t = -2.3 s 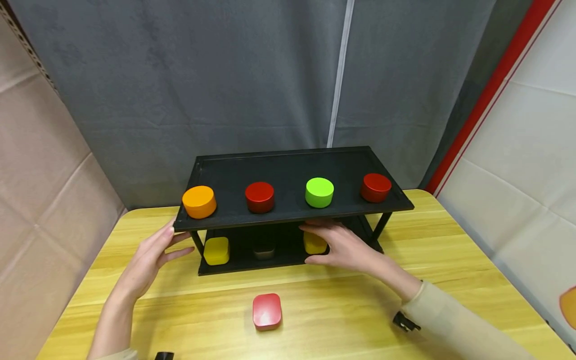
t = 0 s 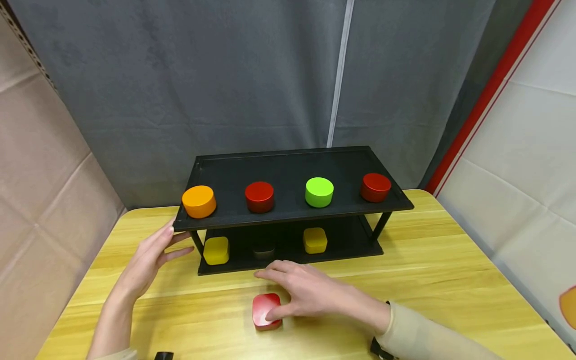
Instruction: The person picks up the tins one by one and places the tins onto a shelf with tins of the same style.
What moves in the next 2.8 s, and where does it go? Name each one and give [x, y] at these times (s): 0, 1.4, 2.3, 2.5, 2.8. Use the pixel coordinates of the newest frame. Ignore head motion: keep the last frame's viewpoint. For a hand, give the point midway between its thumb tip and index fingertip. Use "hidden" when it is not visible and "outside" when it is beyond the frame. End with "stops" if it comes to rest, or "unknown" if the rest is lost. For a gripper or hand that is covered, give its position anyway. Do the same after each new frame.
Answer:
red square tin: [267, 312] [270, 312] [303, 291] [309, 289] [319, 285]
right hand: [258, 300] [260, 316] [297, 293] [302, 290] [313, 286]

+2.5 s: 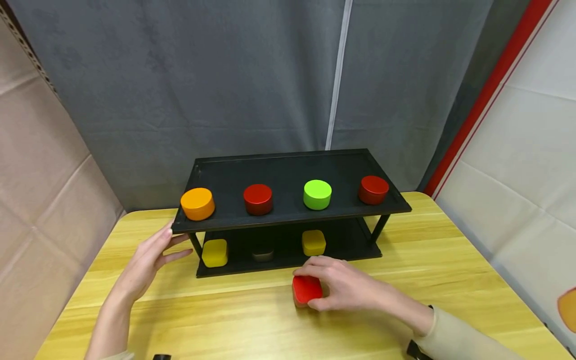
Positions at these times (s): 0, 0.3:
right hand: [300, 293] [311, 288]

